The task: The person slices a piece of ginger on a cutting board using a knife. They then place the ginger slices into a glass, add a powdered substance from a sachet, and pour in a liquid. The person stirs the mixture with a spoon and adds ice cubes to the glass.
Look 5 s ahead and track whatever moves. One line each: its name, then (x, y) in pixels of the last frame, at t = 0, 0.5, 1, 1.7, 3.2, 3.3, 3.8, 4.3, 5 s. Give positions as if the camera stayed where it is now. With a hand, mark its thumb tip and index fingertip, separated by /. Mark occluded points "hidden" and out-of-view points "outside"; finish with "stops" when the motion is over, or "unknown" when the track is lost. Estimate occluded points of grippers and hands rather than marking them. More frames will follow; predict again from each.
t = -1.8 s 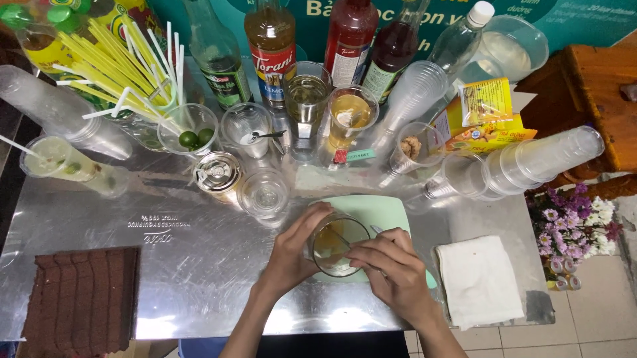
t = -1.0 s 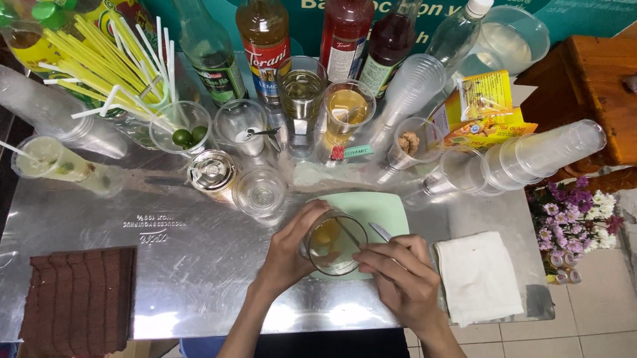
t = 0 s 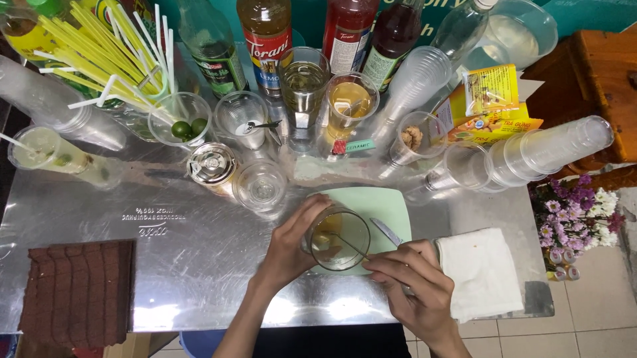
long metal spoon: (354, 249) (357, 246) (345, 239) (346, 238) (355, 248) (351, 239) (340, 241) (345, 241) (357, 248)
left hand: (341, 247)/(330, 203) (341, 247)/(330, 203) (340, 248)/(329, 204) (341, 253)/(330, 203) (342, 249)/(334, 205) (343, 250)/(334, 206) (341, 252)/(330, 205) (338, 262)/(344, 208) (338, 257)/(341, 209)
right hand: (377, 266)/(367, 264) (383, 263)/(370, 263) (354, 246)/(349, 249) (360, 250)/(354, 254) (370, 258)/(364, 263) (361, 250)/(357, 251) (349, 256)/(340, 258) (357, 269)/(353, 271) (371, 267)/(365, 263)

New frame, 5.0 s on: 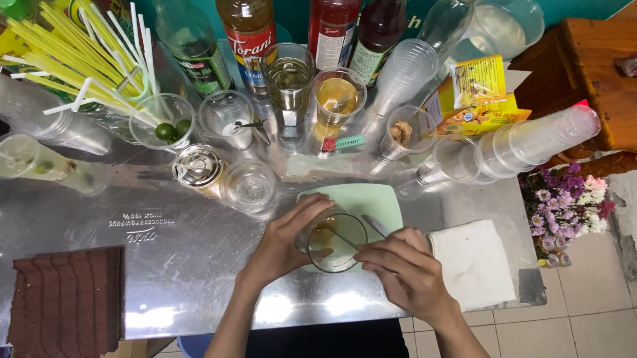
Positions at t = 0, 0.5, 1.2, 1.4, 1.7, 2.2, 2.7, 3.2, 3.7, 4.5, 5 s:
long metal spoon: (349, 244) (343, 243) (339, 248) (336, 243) (338, 237) (339, 237) (329, 247) (337, 249) (341, 244) (342, 235) (360, 239)
left hand: (332, 253)/(332, 205) (332, 250)/(330, 202) (331, 250)/(329, 203) (332, 251)/(328, 203) (332, 250)/(328, 203) (334, 251)/(326, 203) (330, 253)/(318, 204) (333, 251)/(327, 208) (335, 250)/(328, 207) (340, 253)/(329, 203) (337, 249)/(327, 201)
right hand: (364, 262)/(358, 259) (356, 267)/(353, 264) (348, 267)/(347, 264) (342, 265)/(343, 262) (348, 263)/(346, 256) (349, 247)/(346, 249) (346, 268)/(333, 268) (354, 268)/(342, 263) (349, 260)/(345, 259) (349, 251)/(344, 251) (386, 266)/(373, 258)

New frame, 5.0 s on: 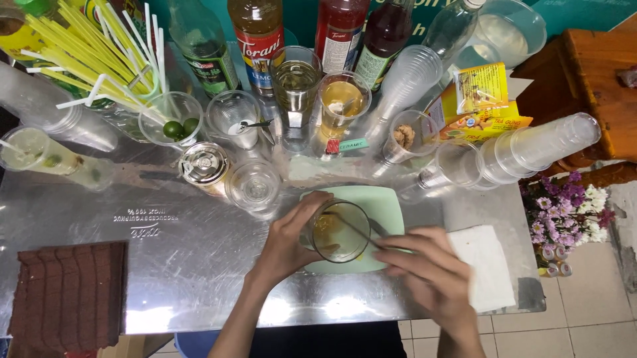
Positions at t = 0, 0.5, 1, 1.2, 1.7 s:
clear drinking glass with yellow mixture: (338, 231) (336, 224) (256, 237) (232, 240) (230, 238)
long metal spoon: (363, 236) (381, 260) (409, 202) (386, 199) (371, 199)
left hand: (340, 247)/(332, 199) (339, 249)/(325, 194) (285, 262)/(231, 215) (268, 258)/(210, 222) (261, 280)/(194, 284)
right hand: (388, 263)/(376, 254) (415, 303)/(405, 287) (450, 208)/(437, 206) (424, 199)/(413, 200) (395, 209)/(412, 189)

